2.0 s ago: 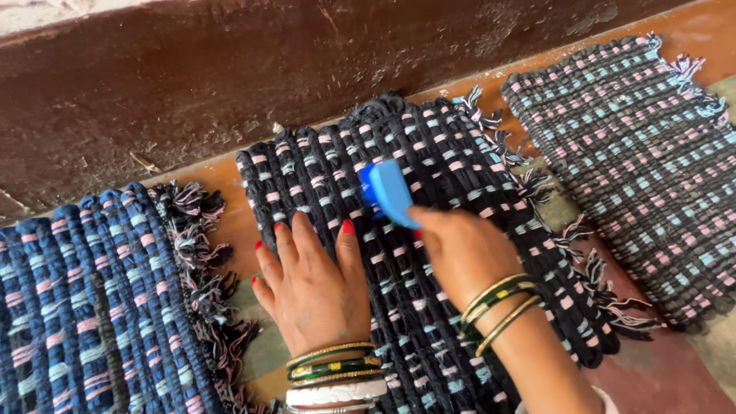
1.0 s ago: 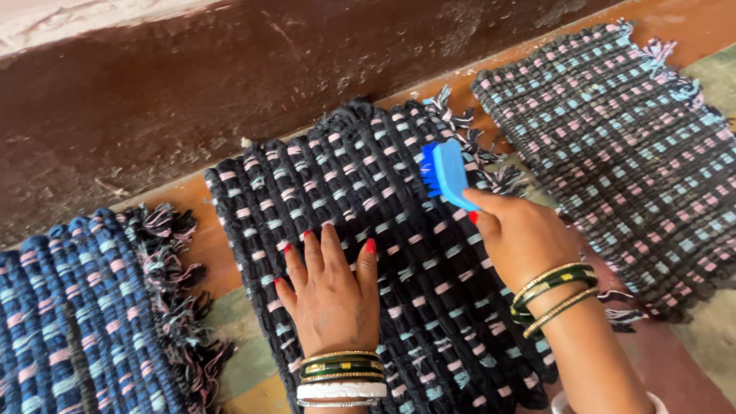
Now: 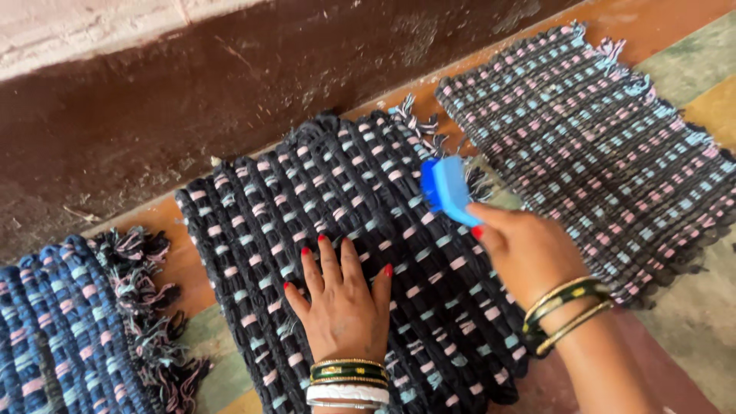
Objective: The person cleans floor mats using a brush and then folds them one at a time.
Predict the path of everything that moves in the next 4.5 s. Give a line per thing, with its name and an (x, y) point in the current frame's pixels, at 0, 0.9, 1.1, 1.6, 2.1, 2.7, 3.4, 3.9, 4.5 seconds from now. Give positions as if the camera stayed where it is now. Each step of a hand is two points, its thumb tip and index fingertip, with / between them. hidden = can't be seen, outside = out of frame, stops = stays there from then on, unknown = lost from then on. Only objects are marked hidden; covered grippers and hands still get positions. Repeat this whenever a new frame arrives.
blue scrub brush: (450, 190) (403, 195) (332, 234) (336, 230) (387, 212) (450, 188) (456, 198) (472, 194) (433, 242)
left hand: (385, 269)/(340, 237) (316, 267)/(261, 242) (313, 264)/(257, 240) (328, 265)/(278, 237) (381, 261)/(329, 220) (391, 260)/(343, 223) (408, 266)/(361, 224) (411, 265)/(364, 219) (419, 275)/(374, 229)
right hand: (481, 229)/(467, 209) (435, 228)/(421, 216) (377, 268)/(362, 252) (377, 254)/(364, 242) (424, 235)/(407, 223) (484, 222)/(467, 204) (493, 242)/(479, 220) (504, 237)/(490, 213) (480, 285)/(459, 259)

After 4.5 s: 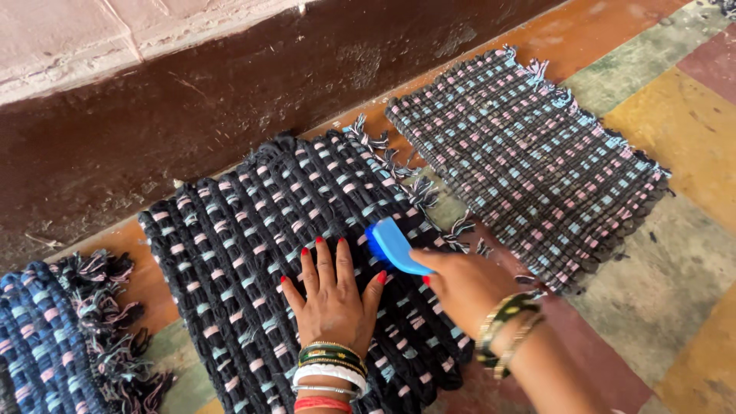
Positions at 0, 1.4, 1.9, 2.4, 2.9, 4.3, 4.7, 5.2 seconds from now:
blue scrub brush: (392, 245) (436, 229) (404, 215) (377, 209) (349, 218) (325, 206) (334, 190) (311, 210)
left hand: (381, 277)/(337, 237) (356, 310)/(300, 247) (360, 316)/(303, 247) (348, 313)/(281, 252) (316, 314)/(246, 257) (311, 329)/(231, 267) (301, 317)/(235, 269) (229, 263)/(198, 264)
right hand: (437, 281)/(417, 259) (458, 263)/(444, 228) (432, 250)/(415, 217) (401, 243)/(390, 207) (375, 254)/(361, 218) (353, 235)/(336, 204) (355, 215)/(340, 188) (340, 240)/(324, 213)

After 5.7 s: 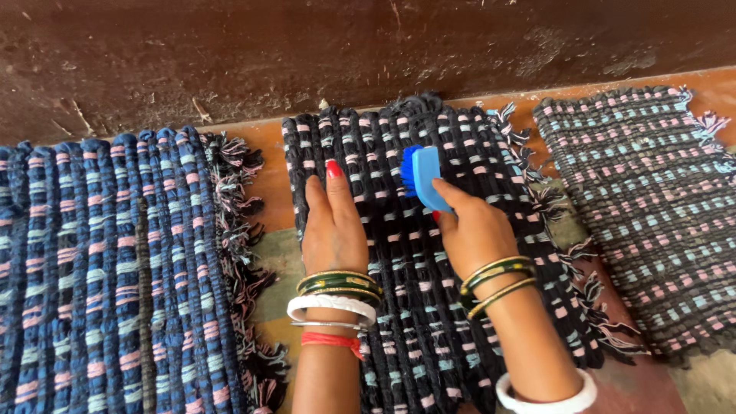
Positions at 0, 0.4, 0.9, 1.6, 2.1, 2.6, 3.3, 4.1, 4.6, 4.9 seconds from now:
blue scrub brush: (425, 177) (389, 188) (452, 168) (462, 173) (493, 170) (509, 176) (523, 207) (524, 226) (528, 237) (602, 225)
left hand: (332, 175)/(309, 179) (344, 175)/(314, 176) (395, 187)/(354, 173) (465, 223)/(416, 194) (476, 228)/(429, 196) (481, 235)/(433, 200) (504, 278)/(466, 222) (500, 329)/(471, 231) stops
right hand: (443, 214)/(436, 183) (415, 221)/(404, 194) (463, 202)/(455, 175) (487, 212)/(478, 180) (512, 209)/(505, 179) (528, 217)/(523, 184) (537, 244)/(533, 210) (552, 277)/(547, 243) (554, 285)/(548, 249) (609, 269)/(609, 231)

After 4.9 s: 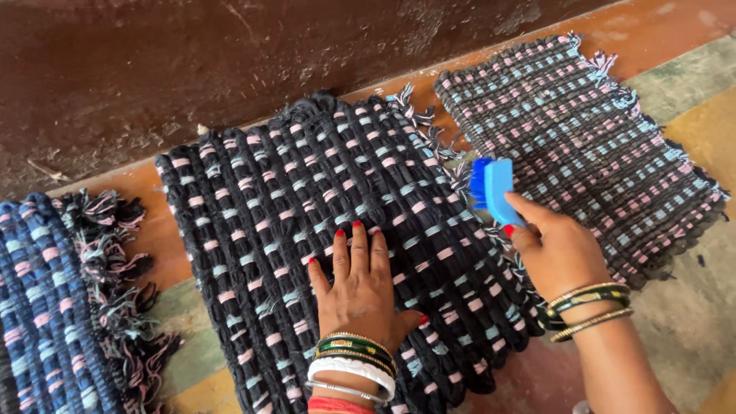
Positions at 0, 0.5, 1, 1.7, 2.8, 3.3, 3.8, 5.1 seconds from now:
blue scrub brush: (497, 191) (492, 202) (495, 207) (426, 254) (425, 209) (397, 202) (385, 191) (304, 190)
left hand: (422, 323)/(374, 227) (421, 323)/(377, 232) (423, 328)/(379, 233) (421, 331)/(380, 237) (401, 304)/(340, 217) (385, 296)/(327, 214) (374, 283)/(303, 209) (328, 272)/(229, 222)
right hand: (512, 232)/(504, 195) (509, 241)/(500, 205) (515, 249)/(508, 211) (468, 293)/(451, 257) (450, 248)/(439, 218) (426, 234)/(411, 203) (409, 222)/(395, 190) (344, 223)/(329, 187)

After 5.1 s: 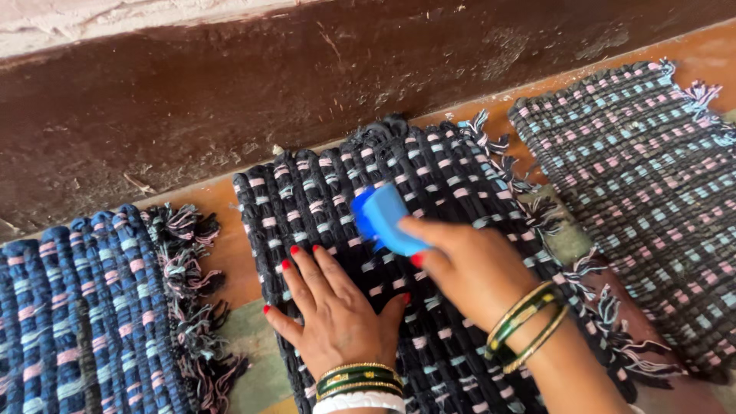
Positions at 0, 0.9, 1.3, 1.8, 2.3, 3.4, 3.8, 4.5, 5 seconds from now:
blue scrub brush: (386, 220) (366, 202) (402, 187) (386, 195) (417, 190) (467, 205) (538, 188) (532, 215) (437, 233)
black woven mat: (408, 274) (408, 274) (408, 274) (408, 274) (408, 274) (408, 274) (408, 274) (411, 274) (377, 292)
left hand: (403, 305)/(310, 245) (344, 262)/(283, 238) (285, 239)/(251, 241) (260, 246)/(260, 232) (309, 241)/(290, 229) (456, 268)/(398, 235) (460, 268)/(403, 233) (462, 287)/(407, 244) (427, 260)/(409, 250)
right hand: (426, 257)/(411, 218) (400, 242)/(384, 210) (427, 226)/(414, 195) (410, 234)/(400, 204) (442, 229)/(430, 196) (497, 243)/(488, 213) (554, 232)/(551, 199) (524, 261)/(540, 236) (461, 298)/(464, 298)

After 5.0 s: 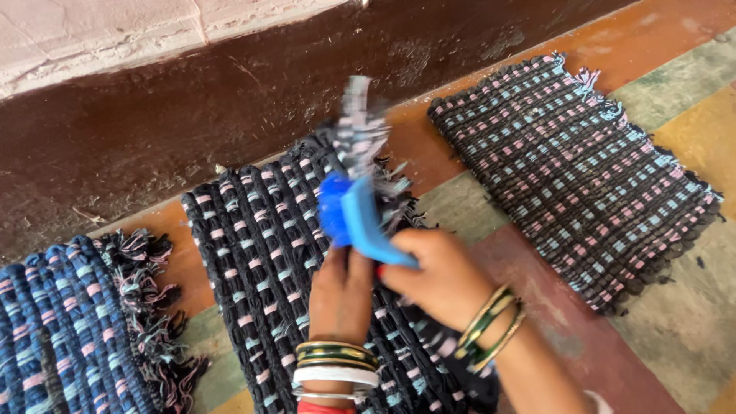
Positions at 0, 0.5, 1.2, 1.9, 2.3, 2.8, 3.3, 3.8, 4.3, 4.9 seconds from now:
blue scrub brush: (360, 221) (411, 210) (437, 195) (419, 196) (351, 246) (415, 203) (395, 210) (445, 184) (440, 200) (509, 281)
black woven mat: (322, 282) (344, 276) (352, 281) (345, 281) (345, 284) (332, 282) (337, 270) (335, 241) (341, 246) (350, 275)
left hand: (361, 247)/(351, 242) (286, 256)/(256, 243) (278, 304)/(221, 254) (276, 280)/(232, 223) (332, 297)/(296, 242) (269, 301)/(221, 274) (327, 266)/(275, 233) (358, 263)/(302, 236) (367, 264)/(308, 237) (492, 236)/(432, 209)
right hand: (385, 272)/(390, 274) (424, 244)/(423, 225) (453, 231)/(457, 205) (441, 233)/(444, 199) (379, 273)/(379, 250) (436, 235)/(438, 213) (422, 239)/(424, 211) (461, 213)/(460, 187) (462, 227)/(453, 206) (498, 214)/(489, 186)

